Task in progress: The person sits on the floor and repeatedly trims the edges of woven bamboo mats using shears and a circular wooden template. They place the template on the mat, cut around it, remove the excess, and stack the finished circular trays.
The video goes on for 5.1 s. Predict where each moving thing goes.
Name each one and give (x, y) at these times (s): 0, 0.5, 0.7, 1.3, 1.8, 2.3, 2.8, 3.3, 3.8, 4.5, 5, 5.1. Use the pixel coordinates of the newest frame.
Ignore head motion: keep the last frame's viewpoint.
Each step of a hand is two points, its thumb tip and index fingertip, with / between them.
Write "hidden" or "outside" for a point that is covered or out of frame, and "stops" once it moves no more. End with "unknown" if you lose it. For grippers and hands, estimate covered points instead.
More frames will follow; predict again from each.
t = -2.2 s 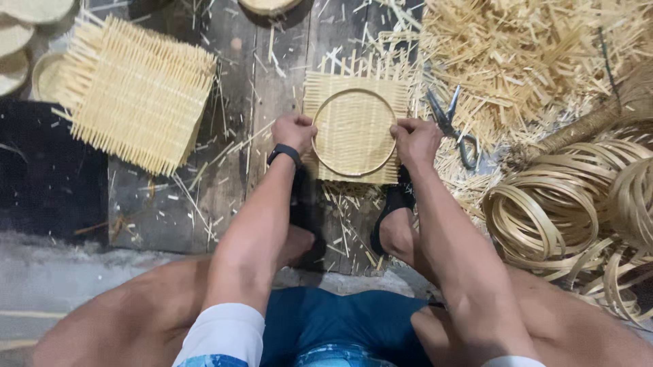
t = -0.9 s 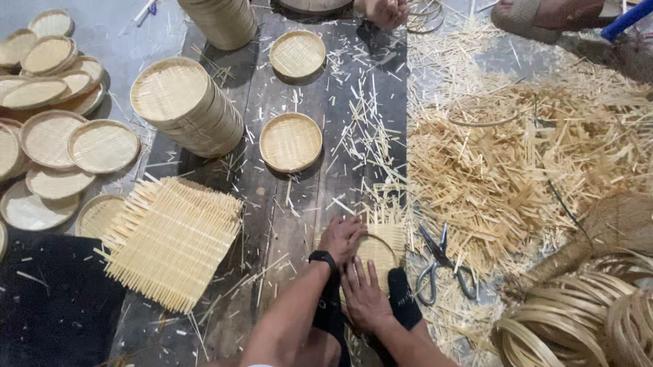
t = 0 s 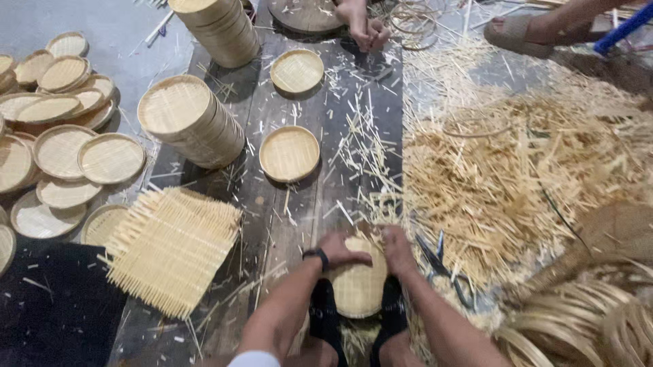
metal shears: (442, 268) (442, 268) (432, 274) (435, 290) (407, 284) (416, 281) (415, 280) (410, 277) (395, 271) (406, 281) (401, 278) (395, 276)
round wooden template: hidden (351, 276) (350, 281) (357, 286) (364, 282) (366, 285) (365, 287) (364, 289) stops
woven bamboo mat: (359, 275) (354, 274) (354, 284) (358, 289) (363, 284) (363, 286) (363, 284) (363, 289) stops
left hand: (367, 260)/(352, 243) (347, 302)/(357, 288) (347, 312)/(345, 281) (373, 308)/(375, 271) (380, 299)/(354, 260) (372, 311)/(361, 263) (382, 308)/(351, 265) (363, 311)/(364, 268) (352, 317)/(371, 275) (363, 321)/(372, 293) (374, 305)/(352, 268) (372, 307)/(354, 269)
right hand: (382, 225)/(379, 225) (452, 289)/(456, 293) (425, 295)/(448, 282) (428, 317)/(429, 316) (414, 306)/(437, 299) (427, 286)/(435, 284) (427, 287)/(438, 279) (421, 293)/(437, 284) (418, 291)/(428, 275) (420, 287)/(435, 286) (411, 298)/(432, 292) (413, 292)/(425, 280)

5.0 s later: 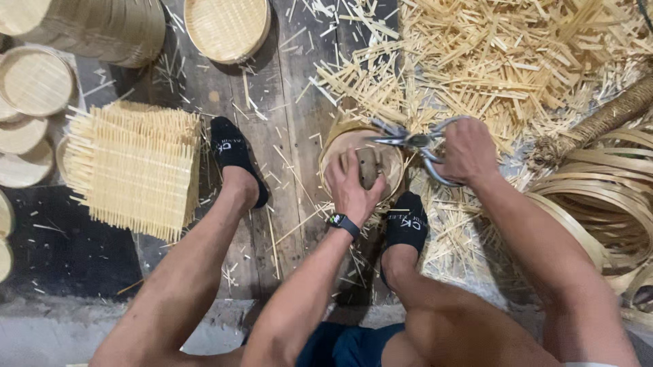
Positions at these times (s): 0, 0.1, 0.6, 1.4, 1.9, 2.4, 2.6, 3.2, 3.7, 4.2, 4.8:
metal shears: (417, 141) (409, 141) (413, 142) (412, 145) (458, 109) (477, 106) stops
round wooden template: (361, 164) (364, 165) (365, 166) (361, 171) (363, 173) (377, 180) (377, 180) (372, 175) (368, 165) (391, 160) (473, 147)
woven bamboo mat: (360, 163) (363, 164) (364, 167) (362, 171) (362, 172) (377, 178) (377, 178) (372, 175) (367, 165) (365, 155) (328, 153)
left hand: (382, 179)/(350, 143) (381, 181)/(354, 144) (373, 185)/(358, 142) (361, 195)/(385, 160) (369, 168)/(375, 146) (376, 139)/(370, 136) (373, 136)/(367, 134) (337, 171)/(331, 170) (351, 191)/(353, 190) (365, 174)/(356, 150) (311, 141)/(296, 135)
right hand: (432, 161)/(458, 149) (433, 155)/(449, 138) (439, 156)/(454, 148) (437, 151)/(451, 151) (463, 137)/(488, 136) (399, 163)/(405, 168) (400, 159)/(406, 166) (411, 167)/(414, 168) (401, 184)/(399, 187) (367, 185)/(387, 159) (454, 164)/(498, 152)

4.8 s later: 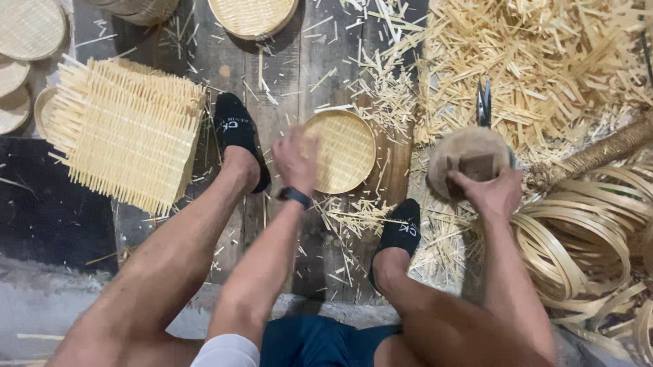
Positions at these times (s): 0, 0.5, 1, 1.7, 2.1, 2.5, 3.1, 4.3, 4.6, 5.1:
round wooden template: (470, 165) (471, 170) (473, 172) (456, 157) (371, 149) (359, 157) (359, 157) (359, 157) hidden hidden
woven bamboo mat: (338, 151) (348, 132) outside outside stops
woven bamboo mat: (128, 138) (128, 138) (128, 138) (128, 138) (128, 138) (128, 138) (128, 138) (206, 87) (365, 152) (354, 149)
left hand: (318, 136)/(303, 128) (331, 180)/(342, 162) (272, 27)/(278, 12) (358, 111)/(352, 95) (329, 133)/(320, 120) (252, 140)/(252, 109) (326, 204)/(314, 144) (260, 174)/(266, 145) (352, 213)/(364, 187) (314, 151)/(312, 144)
right hand: (451, 179)/(493, 174) (455, 177)/(497, 169) (456, 183)/(488, 178) (488, 169)/(470, 160) (403, 159)/(400, 160) (406, 268)/(419, 284) (387, 177)/(384, 184) (421, 162)/(403, 161) (399, 157)/(401, 152) (389, 157)/(395, 153)

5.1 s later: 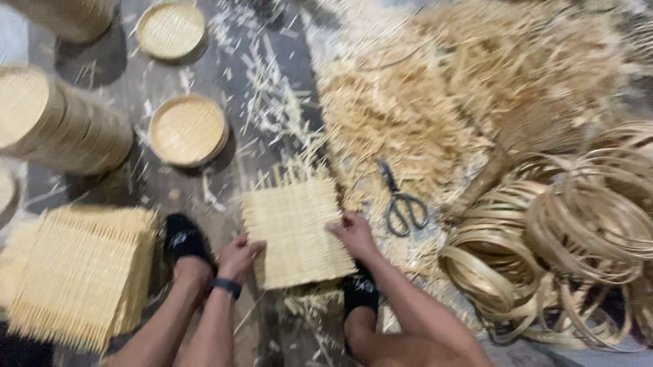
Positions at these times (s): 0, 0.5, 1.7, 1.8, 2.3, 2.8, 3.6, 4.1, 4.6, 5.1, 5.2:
bamboo hoop: hidden hidden hidden hidden hidden (647, 236) (323, 284) (313, 273) (309, 268) (308, 260) (303, 258)
left hand: (263, 243)/(261, 237) (269, 239)/(262, 235) (297, 267)/(308, 239) (293, 267)/(306, 239) (300, 271)/(293, 227) (312, 235)/(288, 198) (273, 217)/(277, 246) (253, 220)/(251, 249) (244, 220)/(241, 243) (247, 220)/(245, 243) (238, 215)/(243, 238)
right hand: (327, 229)/(332, 225) (333, 225)/(340, 219) (329, 230)/(339, 224) (328, 231)/(336, 228) (595, 244)/(616, 240) (580, 234)/(575, 231) (346, 210)/(342, 224) (344, 201)/(364, 226) (343, 202)/(364, 225) (348, 196)/(365, 218) (343, 204)/(353, 218)

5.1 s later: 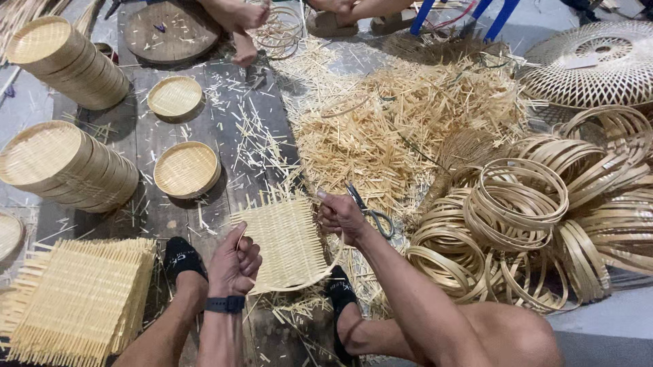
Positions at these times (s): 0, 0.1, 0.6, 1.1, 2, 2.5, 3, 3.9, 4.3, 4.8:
woven bamboo mat: (279, 245) (279, 245) (279, 245) (279, 245) (279, 245) (279, 245) (279, 245) (289, 230) (290, 231) (288, 259)
bamboo hoop: (291, 252) (287, 252) (282, 233) (282, 239) (280, 238) (282, 247) (283, 248) (287, 240) (287, 239) (287, 259)
left hand: (240, 225)/(239, 243) (232, 223)/(236, 241) (246, 234)/(243, 229) (241, 231)/(244, 223) (237, 244)/(238, 238) (249, 255)/(246, 251) (252, 250)/(249, 247) (275, 217)/(277, 212) (273, 218)/(275, 214) (273, 222)/(274, 228)
right hand: (318, 196)/(333, 213) (314, 203)/(324, 215) (313, 219)/(314, 215) (310, 203)/(307, 214) (310, 224)/(311, 217) (310, 233)/(313, 227) (309, 232)/(314, 228) (277, 284)/(270, 248) (279, 280)/(272, 256) (282, 216)/(287, 227)

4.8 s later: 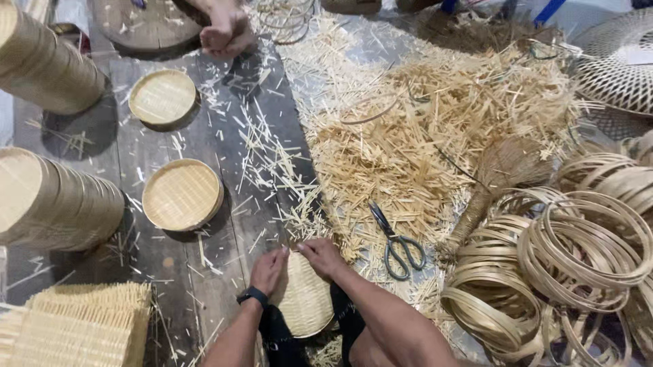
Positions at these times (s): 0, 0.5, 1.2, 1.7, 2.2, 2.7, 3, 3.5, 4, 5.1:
metal shears: (392, 239) (392, 239) (385, 240) (371, 274) (346, 257) stops
round wooden template: hidden hidden (299, 295) (300, 283) (304, 284) (307, 289) (307, 283) (308, 289) stops
woven bamboo mat: (304, 293) (318, 270) (302, 293) (303, 283) (305, 285) (307, 293) (307, 281) (306, 289) stops
left hand: (286, 250)/(286, 253) (310, 282)/(297, 273) (322, 295)/(290, 276) (326, 293)/(297, 264) (331, 290)/(308, 267) (326, 315)/(318, 276) (331, 288)/(294, 265) (322, 300)/(298, 266) (315, 313)/(311, 268) (321, 317)/(323, 280)
right hand: (297, 245)/(303, 256) (413, 251)/(420, 251) (390, 268)/(397, 248) (367, 290)/(380, 273) (358, 269)/(367, 250) (361, 260)/(366, 252) (357, 272)/(368, 252) (366, 266)/(375, 260) (358, 271)/(371, 252) (367, 268)/(373, 259)

